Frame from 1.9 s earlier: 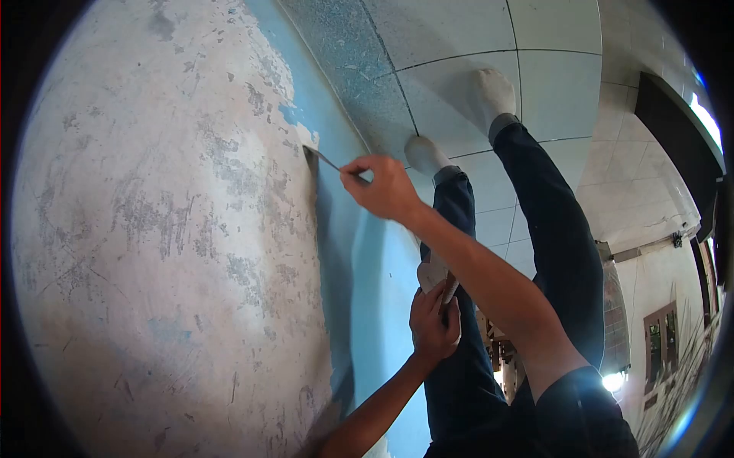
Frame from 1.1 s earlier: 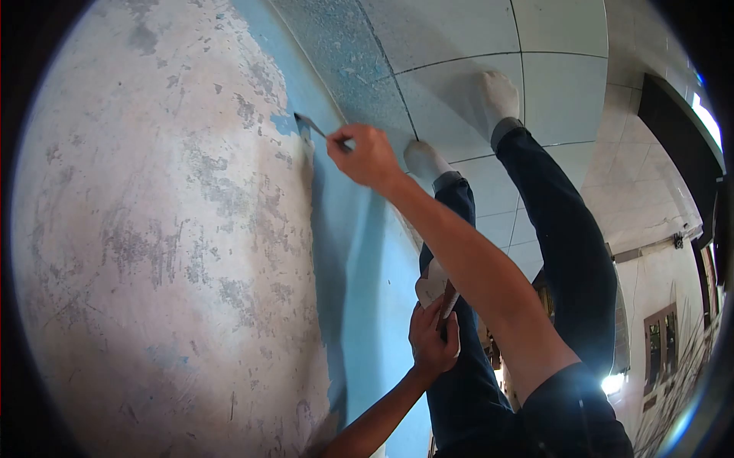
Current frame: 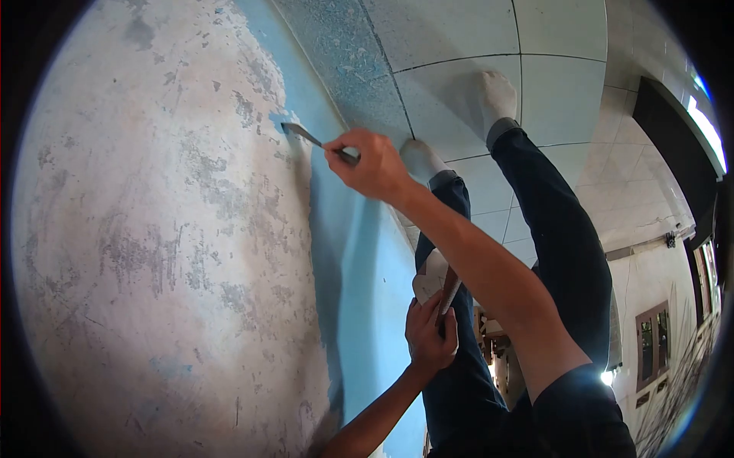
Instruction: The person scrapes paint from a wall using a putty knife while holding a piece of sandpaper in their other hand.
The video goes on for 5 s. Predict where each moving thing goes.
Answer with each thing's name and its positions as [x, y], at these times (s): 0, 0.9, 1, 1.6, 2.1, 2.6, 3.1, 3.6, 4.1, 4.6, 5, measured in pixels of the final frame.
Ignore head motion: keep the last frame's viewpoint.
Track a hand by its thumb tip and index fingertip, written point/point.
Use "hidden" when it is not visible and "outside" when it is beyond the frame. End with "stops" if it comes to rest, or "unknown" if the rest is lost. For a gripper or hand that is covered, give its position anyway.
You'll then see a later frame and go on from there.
metal putty knife: [320, 144] [310, 136] [312, 141] [314, 149] [313, 163] [302, 140] [307, 149] [309, 151] [306, 145] [297, 148] [296, 139]
right hand: [331, 155]/[332, 150] [323, 151]/[323, 147] [324, 155]/[323, 150] [326, 164]/[327, 158] [320, 171]/[321, 164] [311, 152]/[311, 145] [319, 161]/[319, 156] [319, 162]/[320, 155] [320, 157]/[318, 153] [304, 157]/[304, 152] [309, 149]/[310, 148]

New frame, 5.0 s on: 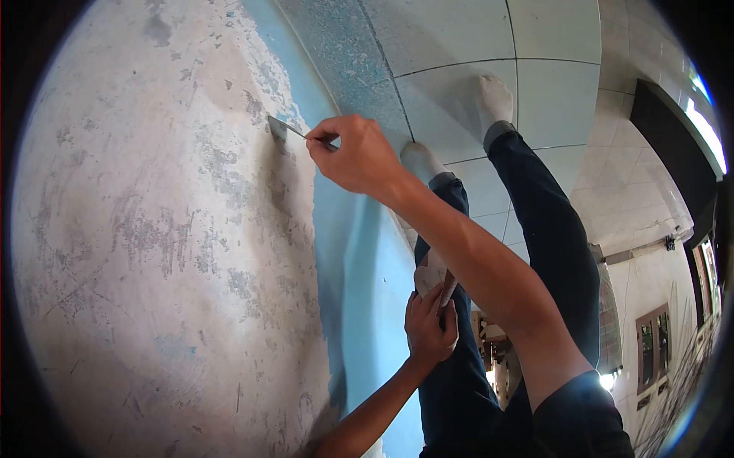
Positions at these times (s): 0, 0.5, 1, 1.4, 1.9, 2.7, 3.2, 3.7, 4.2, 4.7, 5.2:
metal putty knife: [303, 136] [291, 138] [286, 130] [288, 113] [297, 137] [293, 135] [300, 123] [308, 117] [308, 134] [304, 113] [309, 119]
right hand: [315, 146]/[315, 145] [303, 148]/[302, 146] [301, 133]/[301, 134] [300, 126]/[300, 131] [308, 146]/[308, 144] [306, 147]/[306, 147] [313, 135]/[311, 136] [315, 126]/[316, 126] [318, 139]/[317, 137] [313, 122]/[314, 125] [317, 125]/[319, 126]

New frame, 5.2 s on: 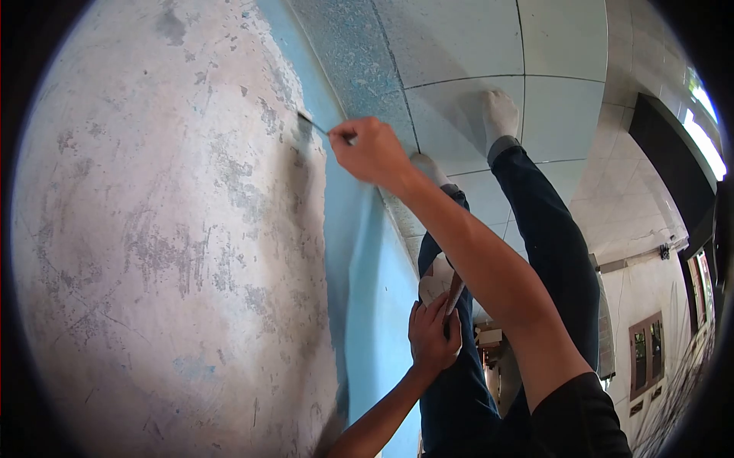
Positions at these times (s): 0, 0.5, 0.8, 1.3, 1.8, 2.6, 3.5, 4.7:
metal putty knife: [323, 131] [328, 130] [326, 124] [327, 111] [325, 125] [320, 96] [325, 113] [329, 117]
right hand: [332, 137]/[332, 138] [342, 134]/[336, 135] [339, 129]/[335, 131] [332, 123]/[333, 120] [329, 129]/[329, 126] [324, 110]/[325, 108] [330, 119]/[330, 114] [336, 129]/[336, 124]

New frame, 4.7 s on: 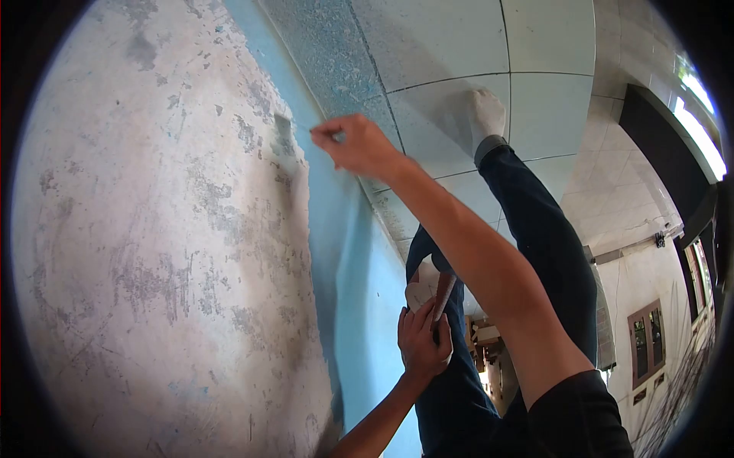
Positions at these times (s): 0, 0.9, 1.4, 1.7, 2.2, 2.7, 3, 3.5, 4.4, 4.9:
metal putty knife: [307, 129] [306, 150] [308, 138] [306, 136] [306, 126] [301, 117] [298, 114] [301, 111] [310, 113] [313, 116]
right hand: [315, 141]/[315, 135] [320, 169]/[315, 158] [320, 152]/[316, 148] [319, 150]/[316, 147] [318, 133]/[314, 134] [317, 129]/[312, 133] [317, 121]/[313, 122] [322, 117]/[316, 120] [313, 113]/[320, 118] [313, 113]/[317, 121]

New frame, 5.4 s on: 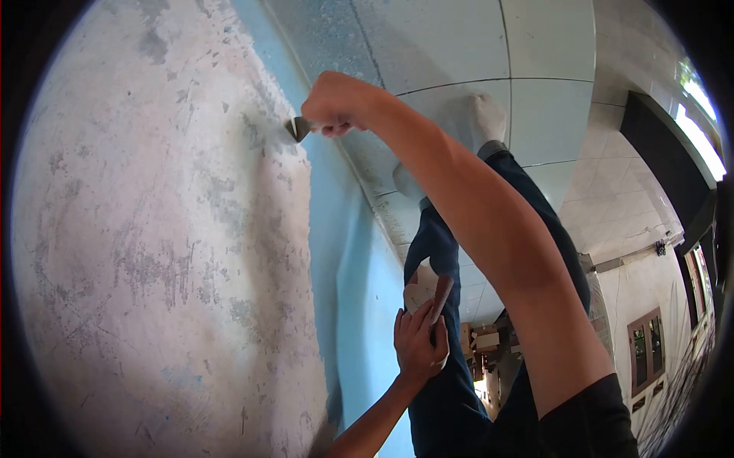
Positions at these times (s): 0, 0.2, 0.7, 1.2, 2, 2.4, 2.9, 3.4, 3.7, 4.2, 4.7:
metal putty knife: [309, 126] [312, 127] [319, 163] [319, 165] [317, 147] [316, 160] [321, 145] [316, 159] [315, 157] stops
right hand: [324, 121]/[321, 130] [327, 124]/[327, 133] [326, 172]/[328, 167] [325, 178]/[325, 168] [326, 164]/[321, 160] [325, 169]/[320, 163] [329, 157]/[326, 153] [329, 172]/[324, 166] [326, 170]/[321, 166] [331, 164]/[327, 160] [324, 167]/[319, 160]

